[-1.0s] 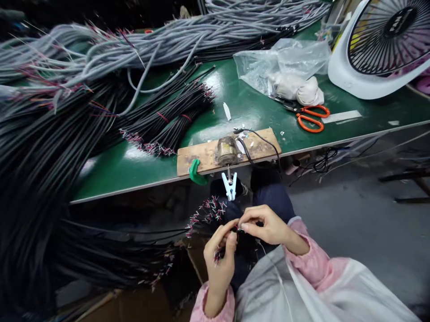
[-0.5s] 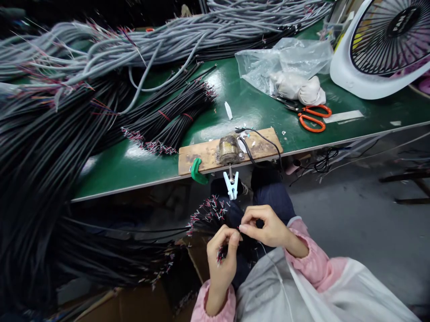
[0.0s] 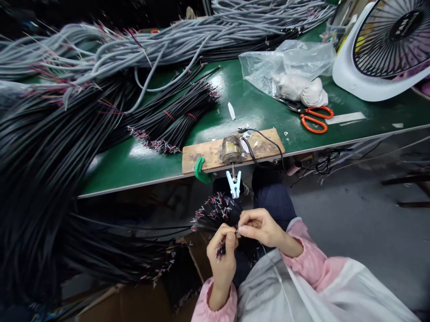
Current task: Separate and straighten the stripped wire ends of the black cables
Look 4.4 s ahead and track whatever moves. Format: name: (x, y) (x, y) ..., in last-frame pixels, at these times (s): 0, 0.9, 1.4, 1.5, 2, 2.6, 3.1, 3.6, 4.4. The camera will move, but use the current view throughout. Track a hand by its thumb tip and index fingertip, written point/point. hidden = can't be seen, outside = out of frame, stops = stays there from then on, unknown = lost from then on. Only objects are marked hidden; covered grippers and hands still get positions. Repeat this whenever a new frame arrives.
bunch of black cables with stripped ends: (236, 234) (242, 238) (243, 241) (243, 242) (239, 240) (239, 236) (234, 225) stops
left hand: (232, 230)/(238, 240) (239, 239)/(242, 245) (239, 243)/(244, 252) (240, 244)/(245, 254) (234, 241)/(238, 245) (235, 236)/(239, 250) (232, 225)/(235, 241) (232, 226)/(234, 241) (236, 226)/(237, 240)
right hand: (237, 232)/(239, 235) (244, 234)/(240, 239) (247, 238)/(240, 240) (247, 241)/(240, 242) (242, 240)/(242, 246) (238, 240)/(234, 236) (234, 223)/(238, 227) (235, 223)/(233, 226) (237, 219)/(240, 227)

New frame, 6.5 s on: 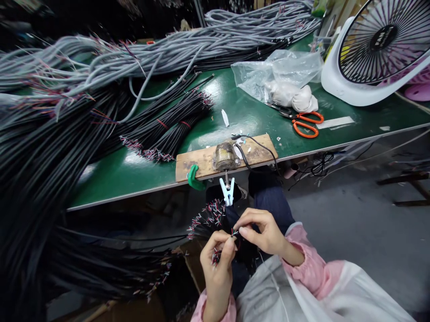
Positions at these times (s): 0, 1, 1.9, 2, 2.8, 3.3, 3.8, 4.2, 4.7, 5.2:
bunch of black cables with stripped ends: (234, 235) (233, 230) (235, 221) (232, 222) (213, 229) (210, 220) (214, 219) (215, 219) (233, 227) (226, 240)
left hand: (231, 237)/(233, 248) (231, 231)/(234, 243) (230, 222)/(232, 234) (230, 222)/(231, 233) (229, 221)/(225, 226) (223, 211)/(219, 217) (228, 211)/(225, 217) (229, 211)/(225, 219) (234, 228)/(235, 231) (224, 240)/(228, 249)
right hand: (238, 230)/(232, 233) (231, 229)/(231, 231) (241, 219)/(237, 224) (241, 217)/(237, 218) (236, 182)/(214, 197) (228, 177)/(222, 194) (229, 177)/(223, 195) (241, 180)/(227, 195) (233, 225)/(235, 226) (234, 225)/(229, 218)

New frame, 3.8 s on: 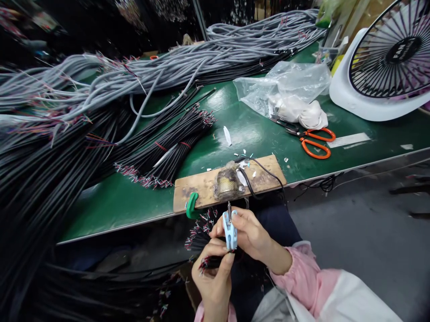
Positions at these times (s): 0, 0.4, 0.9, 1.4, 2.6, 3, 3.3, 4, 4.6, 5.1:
bunch of black cables with stripped ends: (215, 261) (216, 262) (236, 267) (228, 282) (228, 283) (222, 293) (233, 298) (238, 291) (237, 278) (235, 277)
left hand: (231, 251)/(228, 257) (232, 251)/(228, 259) (238, 266)/(239, 269) (226, 284)/(232, 293) (220, 284)/(226, 271) (210, 293)/(216, 279) unknown
right hand: (231, 215)/(224, 234) (246, 212)/(229, 228) (237, 268)/(239, 267) (238, 269)/(232, 255) (239, 270)/(242, 272) (227, 297)/(224, 299) (235, 288)/(232, 290) (238, 288)/(239, 292) (232, 272)/(239, 282) (232, 270)/(237, 274)

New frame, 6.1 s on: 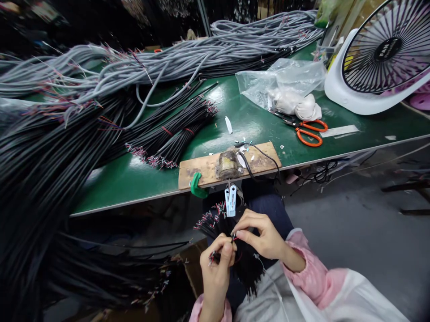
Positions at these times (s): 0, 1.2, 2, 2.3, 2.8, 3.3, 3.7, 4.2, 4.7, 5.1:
right hand: (235, 233)/(232, 236) (232, 240)/(233, 246) (234, 231)/(234, 237) (232, 232)/(231, 237) (236, 228)/(237, 233) (235, 231)/(237, 237) (234, 231)/(237, 237) (231, 232)/(233, 239) (232, 232)/(232, 237) (235, 231)/(234, 233)

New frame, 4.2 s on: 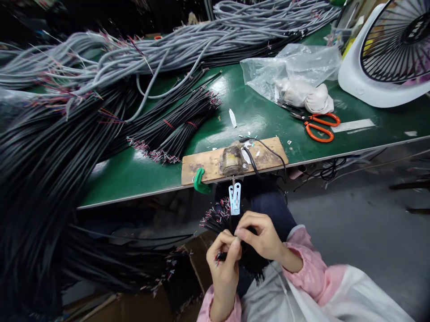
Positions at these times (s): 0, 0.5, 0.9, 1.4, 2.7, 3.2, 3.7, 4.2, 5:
left hand: (236, 237)/(236, 254) (236, 238)/(236, 254) (231, 236)/(229, 252) (234, 237)/(236, 249) (237, 229)/(236, 245) (233, 228)/(234, 250) (236, 230)/(235, 252) stops
right hand: (235, 230)/(237, 236) (236, 229)/(236, 234) (240, 228)/(238, 231) (244, 221)/(240, 226) (243, 226)/(239, 227) (246, 224)/(243, 228) (246, 230)/(243, 234) (245, 229)/(241, 232) (245, 225)/(245, 232)

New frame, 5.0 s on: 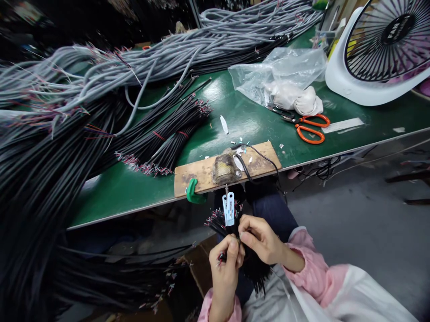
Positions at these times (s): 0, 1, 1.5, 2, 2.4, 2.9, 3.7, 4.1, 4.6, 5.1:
bunch of black cables with stripped ends: (238, 240) (239, 246) (227, 243) (234, 252) (235, 257) (231, 258) (234, 260) (233, 270) (236, 254) (239, 260)
left hand: (234, 237)/(238, 261) (237, 244)/(238, 255) (228, 242)/(228, 250) (231, 250)/(233, 265) (231, 253)/(234, 271) (229, 255)/(230, 277) (233, 256)/(233, 282) (241, 263)/(244, 262) (239, 251)/(238, 260) (243, 255)/(242, 263)
right hand: (240, 235)/(242, 241) (241, 239)/(241, 243) (231, 213)/(234, 225) (236, 244)/(232, 247) (236, 251)/(233, 252) (231, 259)/(229, 258) (235, 255)/(238, 258) (232, 279)/(227, 269) (236, 243)/(241, 250) (237, 253)/(241, 256)

